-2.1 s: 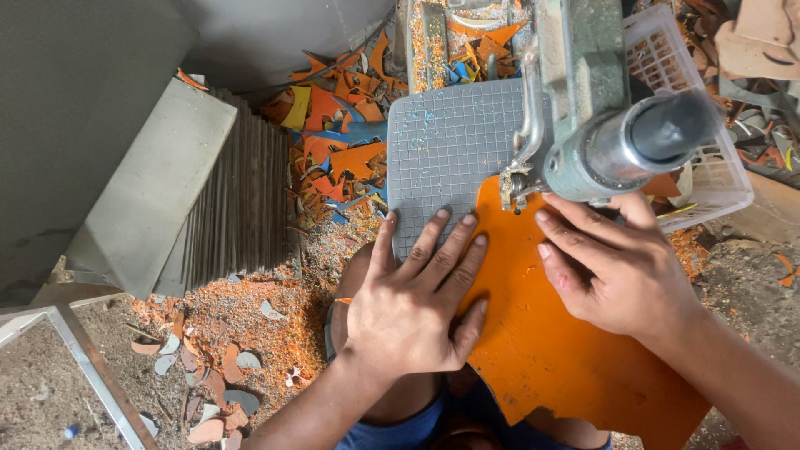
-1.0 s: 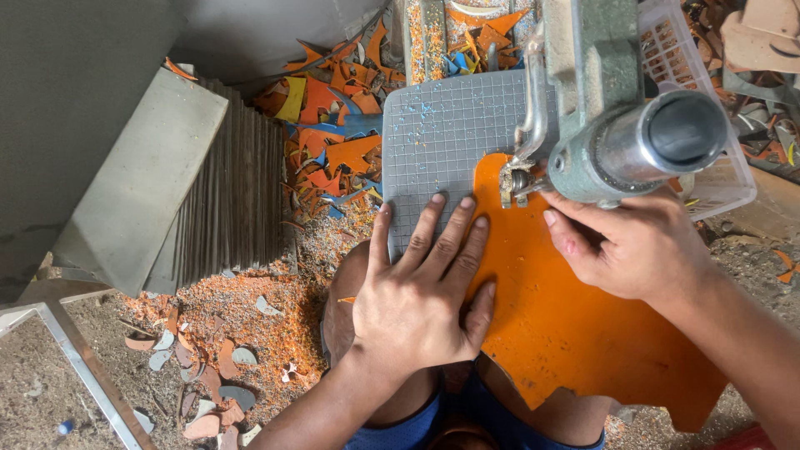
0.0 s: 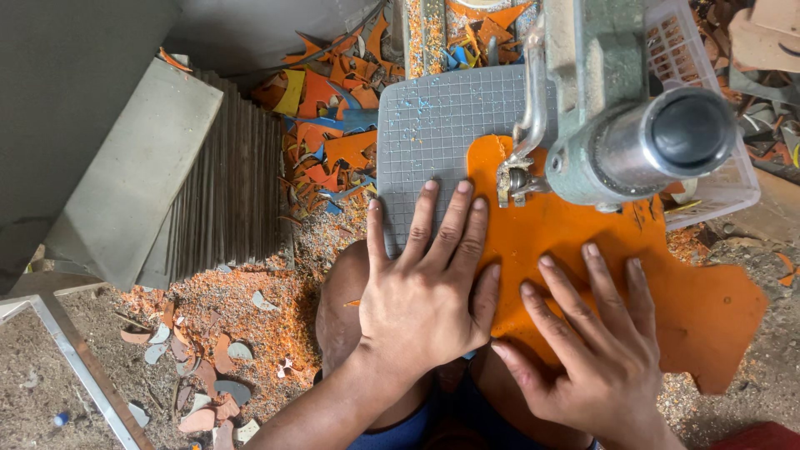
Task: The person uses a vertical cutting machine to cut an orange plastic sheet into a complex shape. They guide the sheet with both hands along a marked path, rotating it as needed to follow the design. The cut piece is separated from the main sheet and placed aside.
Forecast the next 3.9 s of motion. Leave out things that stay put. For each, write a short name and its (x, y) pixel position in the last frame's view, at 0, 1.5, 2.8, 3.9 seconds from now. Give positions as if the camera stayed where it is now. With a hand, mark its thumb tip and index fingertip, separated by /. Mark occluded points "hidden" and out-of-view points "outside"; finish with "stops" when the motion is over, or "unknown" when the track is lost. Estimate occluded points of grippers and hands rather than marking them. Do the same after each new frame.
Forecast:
large orange plastic sheet: (594, 275) (577, 228) (573, 183) (541, 124)
left hand: (489, 265)/(476, 201) (454, 315)/(438, 242) (505, 302)/(459, 243) (538, 284)/(481, 230)
right hand: (500, 342)/(530, 288) (525, 308)/(548, 256) (582, 279)/(576, 221) (614, 194)/(619, 173)

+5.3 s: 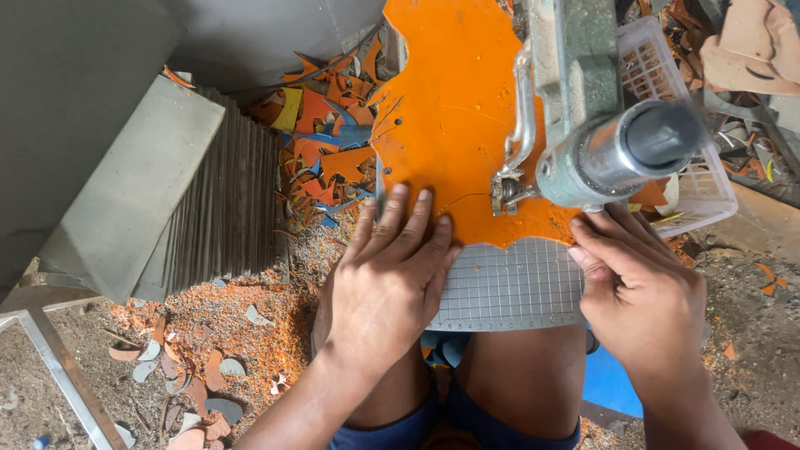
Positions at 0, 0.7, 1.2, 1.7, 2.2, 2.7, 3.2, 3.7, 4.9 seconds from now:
large orange plastic sheet: (462, 119) (456, 108) (455, 102) (453, 93) (450, 86) (458, 68) (544, 146) (617, 208) (629, 241)
small orange plastic cutout: hidden hidden hidden hidden hidden (470, 173) (464, 349) hidden hidden
left hand: (450, 254)/(441, 223) (456, 237)/(450, 205) (456, 227)/(451, 194) (456, 220)/(454, 186) (456, 213)/(452, 178) (460, 203)/(451, 164) (462, 375)/(456, 347) (459, 342)/(453, 313) (452, 328)/(449, 315)
right hand: (589, 251)/(581, 218) (604, 234)/(586, 203) (603, 224)/(592, 214) (605, 214)/(590, 212) (602, 213)/(593, 209) (589, 203)/(579, 183) (558, 305)/(574, 277) (533, 347)/(544, 299) (555, 331)/(555, 265)

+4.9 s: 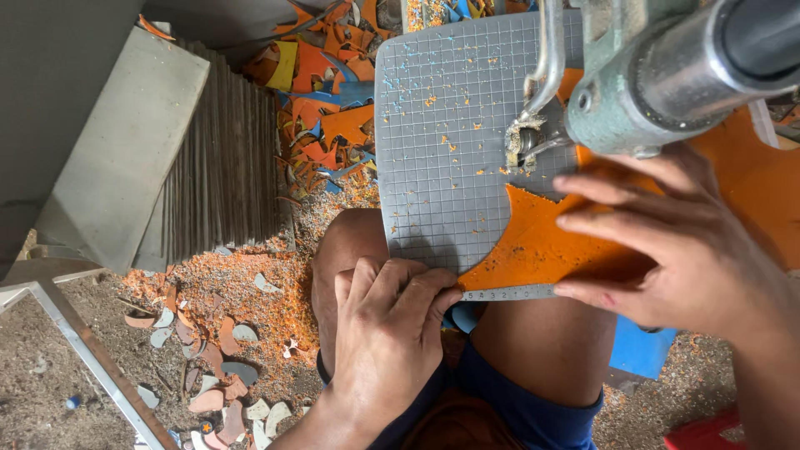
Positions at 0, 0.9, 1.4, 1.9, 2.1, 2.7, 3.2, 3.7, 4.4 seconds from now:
large orange plastic sheet: (662, 188) (696, 136) (681, 76) (685, 77) (689, 81) (693, 90) (703, 102) (727, 127) (760, 168)
left hand: (454, 292)/(449, 278) (471, 243)/(482, 224) (483, 218)/(492, 195) (474, 211)/(488, 191) (471, 208)/(488, 189) (463, 196)/(485, 179) (458, 185)/(481, 170) (457, 157)/(475, 151) (461, 97)/(464, 94)
right hand: (568, 293)/(571, 219) (567, 230)/(594, 156) (573, 191)/(578, 97) (567, 190)/(578, 109) (565, 186)/(589, 113) (566, 176)/(600, 132) (566, 172)/(609, 132) (554, 167)/(607, 116) (552, 153)/(607, 120)

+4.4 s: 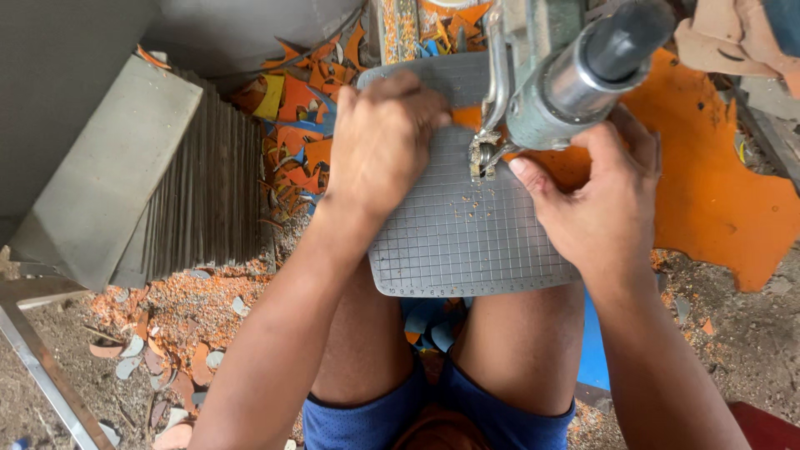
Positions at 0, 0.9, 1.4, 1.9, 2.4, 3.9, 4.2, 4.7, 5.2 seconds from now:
large orange plastic sheet: (675, 169) (574, 322) (570, 322) (566, 318) (570, 313) (546, 289) (545, 289) (535, 285) (524, 280)
left hand: (440, 115)/(442, 113) (507, 394)/(492, 296) (526, 408)/(499, 307) (513, 368)/(501, 288) (505, 341)/(504, 285) (478, 318)/(488, 264) (471, 311)/(486, 257) (472, 309)/(485, 247) (458, 283)/(479, 236)
right hand: (517, 162)/(559, 134) (513, 293)/(535, 219) (505, 293)/(524, 214) (503, 278)/(520, 207) (511, 261)/(525, 196) (575, 321)/(571, 286) (574, 318)/(571, 282) (570, 307)/(568, 274) (565, 299)/(561, 267)

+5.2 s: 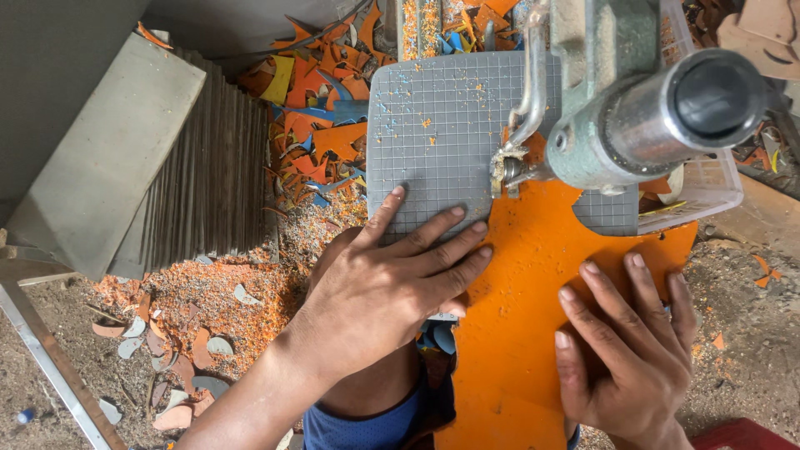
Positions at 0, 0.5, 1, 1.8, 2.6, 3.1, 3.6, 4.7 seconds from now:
large orange plastic sheet: (525, 306) (509, 300) (501, 295) (489, 274) (477, 259) (456, 244) (436, 213) (427, 132)
left hand: (454, 304)/(480, 256) (466, 389)/(435, 325) (485, 381)/(479, 345) (443, 405)/(463, 321) (393, 358)/(437, 290) (327, 315)/(414, 265) (311, 240)/(379, 190) (476, 262)/(417, 166)
right hand: (568, 329)/(566, 293) (551, 323)/(554, 287) (531, 319)/(539, 281) (603, 303)/(611, 265) (596, 197)/(574, 187) (565, 207)/(576, 180) (560, 216)/(553, 187) (567, 263)/(559, 224)

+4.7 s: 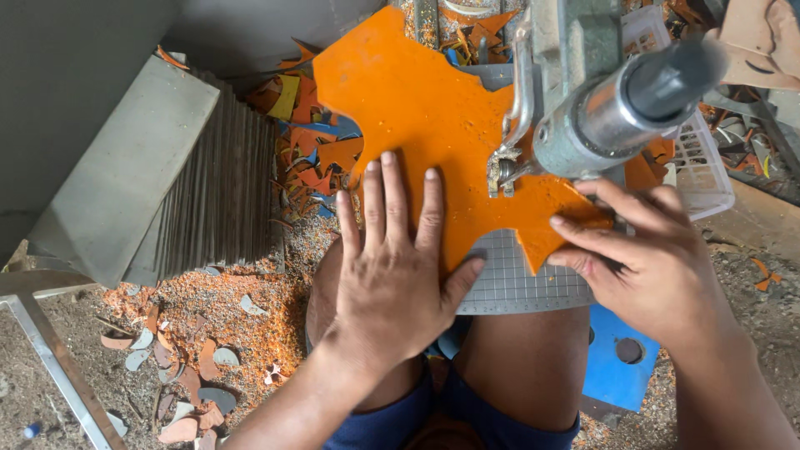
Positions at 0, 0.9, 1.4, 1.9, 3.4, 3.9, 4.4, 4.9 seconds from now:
large orange plastic sheet: (431, 138) (435, 96) (432, 86) (432, 72) (391, 201) (392, 212) (374, 167) (397, 128)
pointed orange plastic cutout: hidden hidden (546, 195) (546, 187) (391, 347) hidden hidden hidden
left hand: (480, 259)/(423, 169) (478, 217)/(450, 130) (480, 203)/(450, 121) (478, 187)/(446, 106) (359, 288)/(344, 227) (326, 274)/(287, 214) (353, 251)/(343, 155) (352, 229)/(355, 117)
right hand: (567, 260)/(558, 222) (576, 231)/(571, 201) (581, 206)/(571, 190) (577, 196)/(570, 176) (480, 340)/(481, 302) (541, 295)/(526, 281) (535, 239)/(522, 224) (535, 230)/(532, 218)

